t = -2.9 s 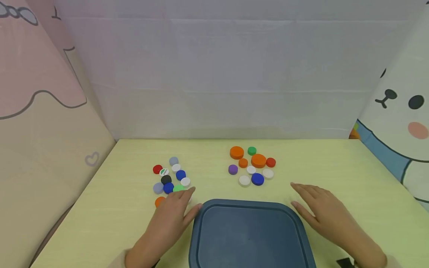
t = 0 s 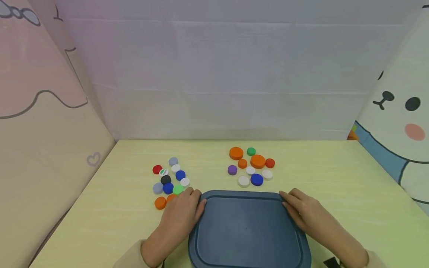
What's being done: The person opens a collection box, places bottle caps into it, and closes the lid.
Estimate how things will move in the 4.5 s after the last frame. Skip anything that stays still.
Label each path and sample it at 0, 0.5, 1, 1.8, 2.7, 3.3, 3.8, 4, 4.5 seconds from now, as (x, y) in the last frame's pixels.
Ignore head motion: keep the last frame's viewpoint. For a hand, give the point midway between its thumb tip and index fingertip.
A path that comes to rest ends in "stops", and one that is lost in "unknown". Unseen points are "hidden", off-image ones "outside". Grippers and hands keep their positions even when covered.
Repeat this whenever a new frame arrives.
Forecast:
dark blue box lid: (248, 230) (249, 230) (250, 227) (251, 227) (252, 226) (258, 213) (266, 199) (272, 194) (290, 183)
left hand: (202, 202) (204, 200) (205, 197) (206, 197) (209, 193) (214, 181) (222, 167) (227, 162) (246, 152)
right hand: (279, 200) (280, 199) (282, 197) (285, 197) (289, 199) (296, 185) (307, 173) (315, 167) (338, 160)

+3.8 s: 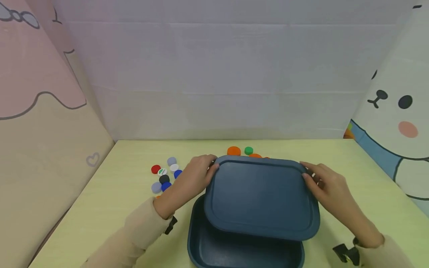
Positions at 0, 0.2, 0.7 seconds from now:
dark blue box lid: (262, 197) (268, 191) (286, 180)
left hand: (219, 165) (224, 160) (243, 150)
right hand: (302, 170) (309, 164) (332, 157)

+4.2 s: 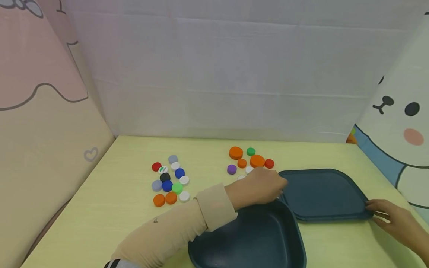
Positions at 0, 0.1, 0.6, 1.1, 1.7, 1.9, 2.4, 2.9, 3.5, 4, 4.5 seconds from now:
left hand: (278, 192) (273, 189) (246, 182) (218, 188) (203, 203) (201, 204) (201, 208) stops
right hand: (370, 216) (369, 215) (364, 213) (343, 196) (307, 180) (300, 178) (286, 169) (275, 164) (270, 163) stops

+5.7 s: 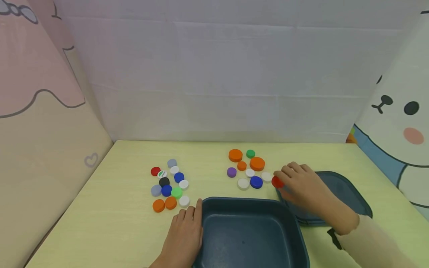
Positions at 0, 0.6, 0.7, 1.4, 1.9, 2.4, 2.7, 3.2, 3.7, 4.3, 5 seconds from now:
red bottle cap: (278, 182) (265, 218) (263, 222) (259, 231) stops
right hand: (277, 184) (263, 220) (261, 225) (258, 234) (261, 223) (266, 194) (270, 183) (273, 174) (272, 174) (269, 177) (267, 179)

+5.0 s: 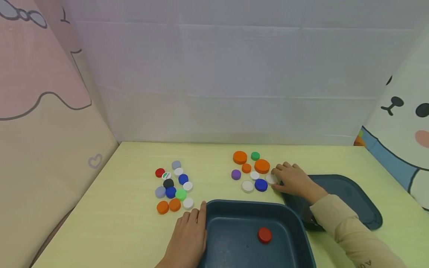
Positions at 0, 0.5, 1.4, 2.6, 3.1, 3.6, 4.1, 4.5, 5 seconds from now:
white bottle cap: (271, 179) (275, 178) (278, 181) (271, 232) (271, 251) (271, 254) stops
right hand: (272, 181) (276, 180) (278, 183) (271, 234) (268, 253) (269, 258) (270, 257) (270, 247) (269, 215)

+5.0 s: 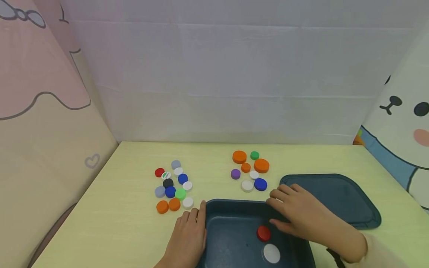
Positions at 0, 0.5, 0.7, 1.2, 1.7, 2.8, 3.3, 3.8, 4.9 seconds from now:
blue bottle cap: (261, 184) (261, 184) (261, 184) (261, 184) (261, 184) (260, 184) (263, 184) (267, 184) (276, 197)
right hand: (269, 214) (270, 192) (271, 187) (270, 182) (265, 184) (261, 188) (264, 187) (269, 186) (277, 201)

